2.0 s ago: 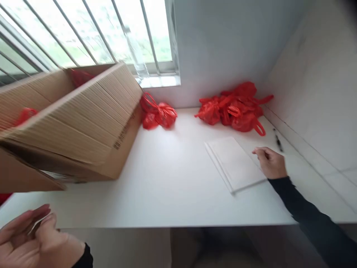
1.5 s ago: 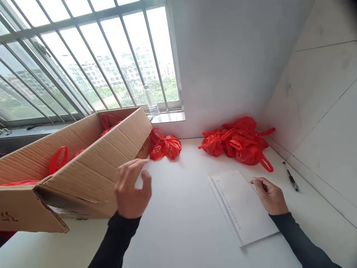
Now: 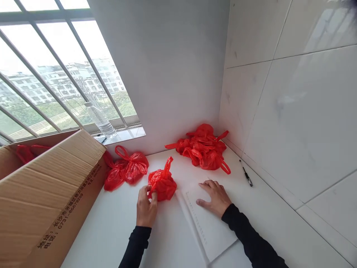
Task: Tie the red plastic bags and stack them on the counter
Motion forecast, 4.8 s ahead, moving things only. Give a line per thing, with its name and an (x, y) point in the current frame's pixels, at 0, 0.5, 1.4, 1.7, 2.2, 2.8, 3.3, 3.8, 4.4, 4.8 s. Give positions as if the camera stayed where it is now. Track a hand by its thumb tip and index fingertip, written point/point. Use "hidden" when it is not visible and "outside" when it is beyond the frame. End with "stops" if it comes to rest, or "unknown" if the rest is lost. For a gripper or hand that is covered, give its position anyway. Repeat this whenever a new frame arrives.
red plastic bag of sweets: (162, 184) (161, 228) (165, 234) (158, 229) (151, 240) (152, 244) (146, 252) (150, 255) (152, 254) (150, 259)
left hand: (154, 191)/(154, 189) (155, 226)/(155, 217) (148, 229)/(144, 218) (130, 232)/(129, 213) (127, 236)/(130, 233) (125, 257)/(120, 249) outside outside outside outside
right hand: (199, 201)/(198, 186) (166, 221)/(166, 216) (178, 207)/(180, 200) (185, 198)/(183, 198) (169, 225)/(165, 225) (171, 226)/(168, 213) (156, 232)/(158, 225) (167, 253)/(156, 242) (179, 240)/(177, 241) (180, 247)/(174, 240)

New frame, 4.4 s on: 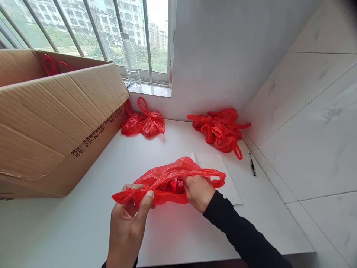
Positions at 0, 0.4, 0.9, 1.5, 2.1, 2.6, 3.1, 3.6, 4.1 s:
red plastic bag of sweets: (169, 184) (169, 186) (168, 188) (178, 177) (182, 212) (174, 207) (176, 206) (172, 203) (169, 205)
left hand: (152, 192)/(151, 196) (144, 197)/(143, 196) (148, 196)/(146, 189) (139, 148)/(148, 156) (198, 187)/(181, 202) (188, 195)/(184, 194) (168, 187)/(185, 171) (156, 204)/(160, 181) (162, 203)/(173, 183)
right hand: (188, 185)/(183, 186) (189, 189)/(181, 184) (185, 198)/(176, 185) (230, 158)/(223, 154) (198, 163)/(184, 151) (186, 174)/(176, 163) (186, 171)/(183, 175) (190, 188)/(190, 190) (172, 198)/(169, 187)

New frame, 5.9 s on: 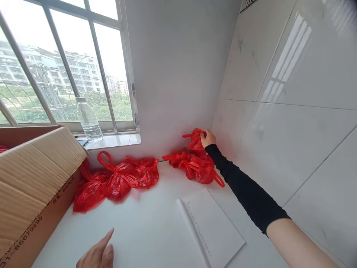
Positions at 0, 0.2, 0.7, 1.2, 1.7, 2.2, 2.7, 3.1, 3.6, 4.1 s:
red plastic bag of sweets: (197, 141) (197, 145) outside outside outside outside outside outside outside outside
right hand: (201, 134)/(201, 133) (202, 135)/(200, 134) (192, 257)/(195, 260) outside outside outside outside outside outside outside

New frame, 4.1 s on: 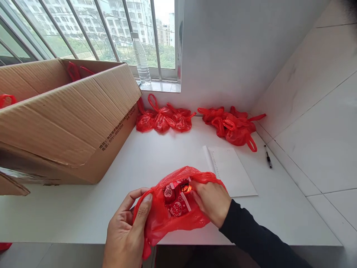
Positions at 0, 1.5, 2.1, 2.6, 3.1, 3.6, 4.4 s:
left hand: (157, 202)/(150, 193) (156, 204)/(154, 187) (154, 206)/(152, 187) (159, 202)/(156, 183) (155, 202)/(152, 184) (159, 201)/(156, 184) (158, 203)/(158, 186)
right hand: (195, 191)/(192, 189) (184, 200)/(177, 192) (181, 179)/(177, 180) (198, 191)/(186, 180) (209, 200)/(200, 202) (194, 193)/(196, 194) (197, 188)/(195, 186)

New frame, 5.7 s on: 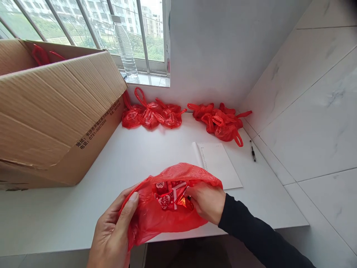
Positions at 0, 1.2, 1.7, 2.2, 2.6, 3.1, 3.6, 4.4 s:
red plastic bag of sweets: (171, 203) (171, 201) (171, 207) (174, 212) (195, 220) (191, 238) (176, 226) (182, 213)
left hand: (145, 200)/(144, 181) (137, 203)/(144, 214) (125, 195)/(137, 199) (182, 208)/(178, 224) (164, 203)/(169, 222) unknown
right hand: (196, 195)/(191, 198) (193, 182)/(192, 175) (204, 192)/(206, 192) (181, 235)/(173, 221) (215, 192)/(210, 195) (186, 220)/(179, 200) (168, 243)/(165, 181) (188, 182)/(189, 186)

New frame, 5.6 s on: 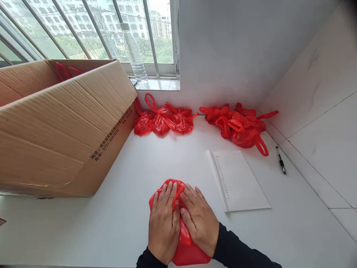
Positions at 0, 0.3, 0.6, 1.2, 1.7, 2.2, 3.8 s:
red plastic bag of sweets: (180, 222) (173, 204) (157, 190) (134, 152) (128, 147) stops
red plastic bag of sweets: (214, 114) (214, 114) (214, 114) (214, 114) (214, 114) (214, 114) (193, 178)
left hand: (175, 205)/(179, 185) (160, 187)/(161, 170) (169, 208)/(161, 187) (147, 161)/(143, 152) (149, 150)/(142, 144) (161, 150)/(157, 141) (195, 167)/(194, 163)
right hand: (184, 211)/(176, 190) (191, 218)/(182, 200) (192, 214)/(184, 202) (190, 201)/(183, 202) (190, 201)/(183, 200) (198, 177)/(190, 175) (201, 158)/(197, 156)

